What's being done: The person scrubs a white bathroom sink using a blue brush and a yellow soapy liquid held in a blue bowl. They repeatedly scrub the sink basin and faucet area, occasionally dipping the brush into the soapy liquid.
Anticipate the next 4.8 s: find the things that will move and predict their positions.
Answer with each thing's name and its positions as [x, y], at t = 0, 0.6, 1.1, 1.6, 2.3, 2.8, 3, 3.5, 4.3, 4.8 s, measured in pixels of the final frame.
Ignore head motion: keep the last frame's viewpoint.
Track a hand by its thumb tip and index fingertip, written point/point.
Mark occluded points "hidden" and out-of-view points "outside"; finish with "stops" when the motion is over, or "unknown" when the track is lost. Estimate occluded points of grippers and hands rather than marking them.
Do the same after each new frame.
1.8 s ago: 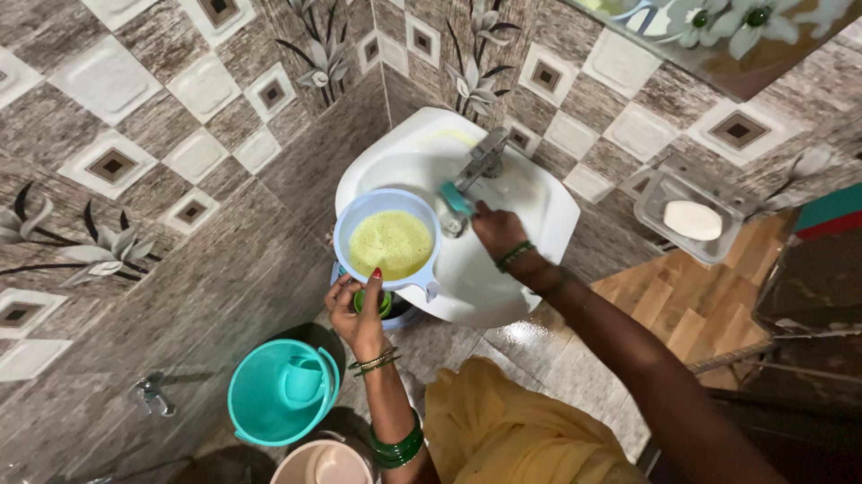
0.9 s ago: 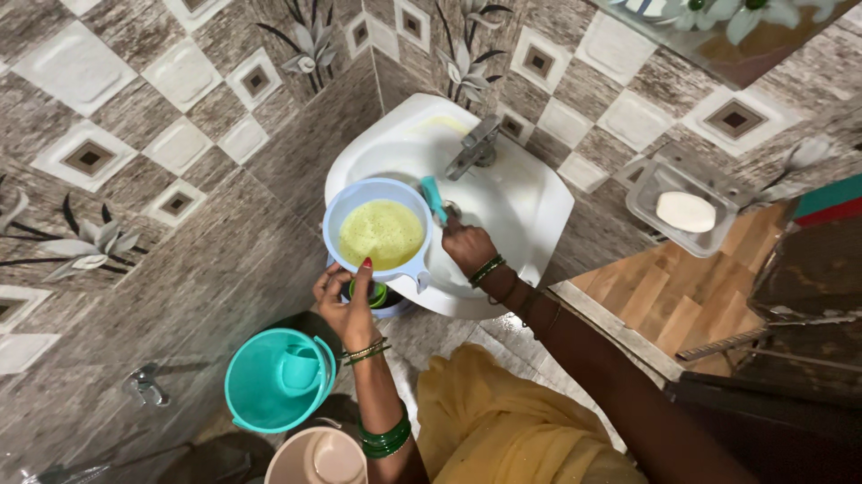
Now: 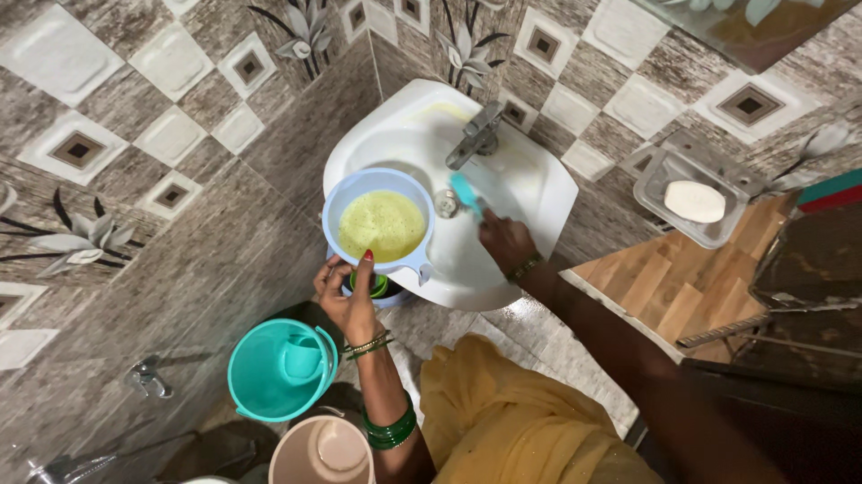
turquoise scrub brush: [473, 203] [470, 208] [497, 239] [490, 212] [440, 168] [493, 198] [509, 219] [418, 162] [510, 219] [509, 231]
right hand: [496, 229]/[494, 232] [481, 239]/[482, 241] [493, 279]/[492, 280] [500, 237]/[500, 236] [469, 195]/[462, 185] [517, 224]/[511, 209] [533, 243]/[531, 233] [461, 192]/[444, 170] [538, 248]/[530, 236] [538, 239]/[539, 239]

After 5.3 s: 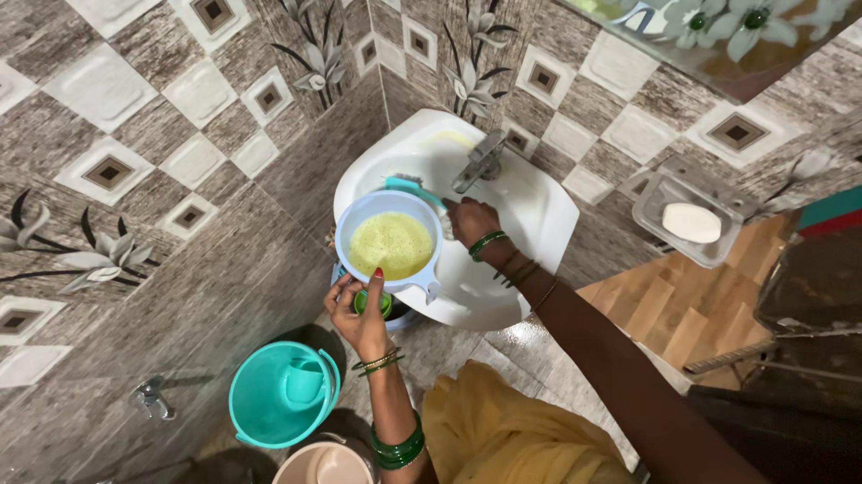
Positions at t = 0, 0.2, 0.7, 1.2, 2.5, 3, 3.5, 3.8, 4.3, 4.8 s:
turquoise scrub brush: [423, 194] [459, 203] [477, 289] [515, 251] [486, 237] [448, 262] [453, 249] [451, 246] [461, 197] [445, 185]
right hand: [458, 216]/[450, 205] [485, 224]/[482, 217] [523, 297]/[513, 293] [546, 247]/[547, 247] [514, 257]/[515, 258] [470, 267]/[462, 262] [483, 260]/[476, 258] [468, 253]/[461, 246] [482, 230]/[482, 218] [473, 214]/[468, 198]

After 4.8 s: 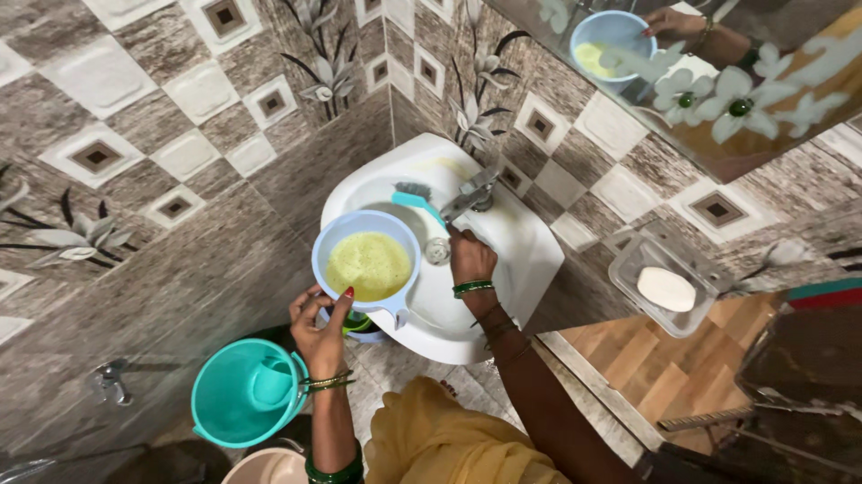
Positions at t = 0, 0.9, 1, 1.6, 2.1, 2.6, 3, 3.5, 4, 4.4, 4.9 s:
light blue plastic bowl with handle: [366, 259] [353, 266] [351, 264] [339, 262] [335, 260] [334, 260] [339, 257] stops
turquoise scrub brush: [428, 208] [424, 207] [435, 209] [403, 224] [405, 261] [378, 230] [417, 280] [410, 276] [418, 284] [411, 283] [425, 273]
left hand: [348, 299]/[340, 304] [329, 306]/[329, 313] [329, 304]/[328, 314] [322, 299]/[320, 314] [318, 301]/[314, 316] [321, 301]/[318, 318] [326, 297]/[323, 313] [328, 297]/[323, 313] [331, 299]/[323, 309] stops
right hand: [452, 241]/[449, 224] [450, 239]/[448, 223] [461, 248]/[460, 230] [426, 249]/[423, 236] [418, 262]/[411, 260] [407, 259]/[401, 247] [455, 281]/[443, 281] [432, 280]/[423, 277] [451, 286]/[445, 285] [436, 288]/[430, 285] [456, 280]/[461, 284]

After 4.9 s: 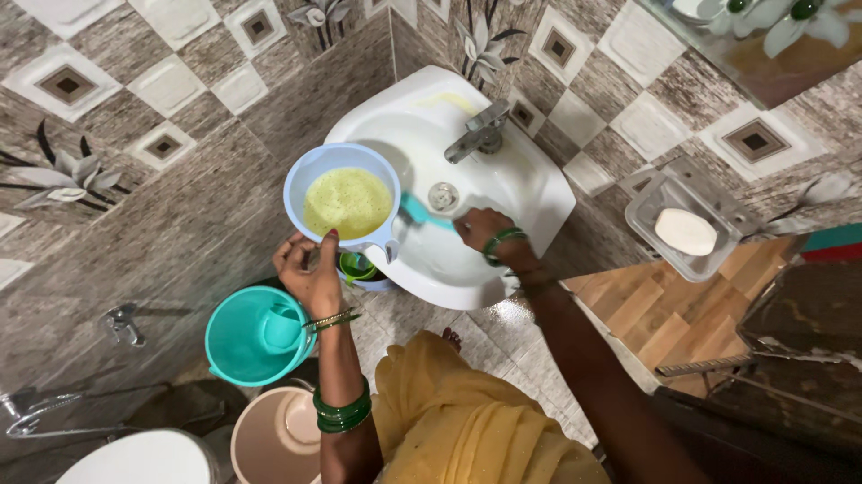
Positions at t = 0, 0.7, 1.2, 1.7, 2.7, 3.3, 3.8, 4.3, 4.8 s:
turquoise scrub brush: [428, 218] [399, 161] [462, 160] [421, 142] [439, 148] [428, 131] [401, 140] [420, 151] [420, 152]
right hand: [460, 226]/[466, 230] [423, 187]/[417, 169] [494, 198]/[489, 173] [453, 182]/[442, 155] [462, 189]/[455, 165] [452, 174]/[446, 155] [421, 176]/[422, 157] [439, 186]/[438, 167] [432, 191]/[434, 172]

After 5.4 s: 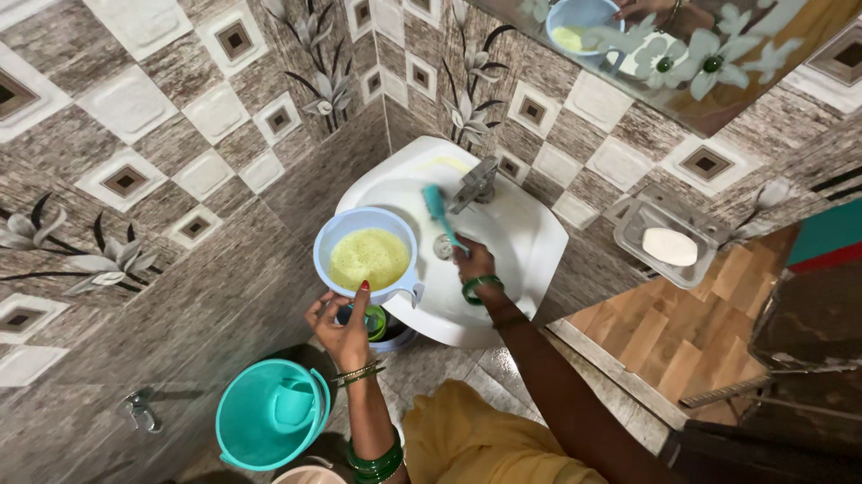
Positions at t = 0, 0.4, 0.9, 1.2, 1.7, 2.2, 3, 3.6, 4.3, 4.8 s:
turquoise scrub brush: [440, 218] [433, 276] [445, 232] [449, 251] [450, 239] [447, 247] [452, 237] [433, 275] [453, 243] [452, 251]
right hand: [454, 249]/[455, 235] [441, 275]/[428, 269] [462, 259]/[457, 248] [464, 265]/[462, 264] [465, 260]/[463, 257] [463, 264]/[460, 261] [468, 256]/[469, 261] [455, 280]/[447, 276] [473, 268]/[469, 260] [471, 271]/[465, 264]

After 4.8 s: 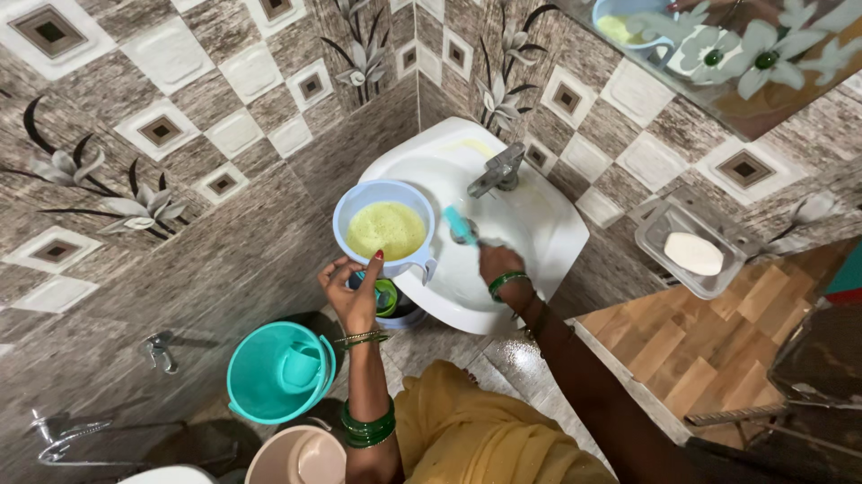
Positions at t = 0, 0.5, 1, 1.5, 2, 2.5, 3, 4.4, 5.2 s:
turquoise scrub brush: [466, 233] [467, 240] [490, 230] [494, 237] [499, 243] [499, 243] [500, 290] [490, 230] [500, 246]
right hand: [483, 254]/[478, 246] [484, 262]/[484, 260] [508, 244]/[501, 235] [505, 254]/[509, 250] [514, 262]/[514, 260] [515, 268]/[505, 255] [517, 323]/[518, 316] [507, 262]/[503, 243] [516, 270]/[515, 267]

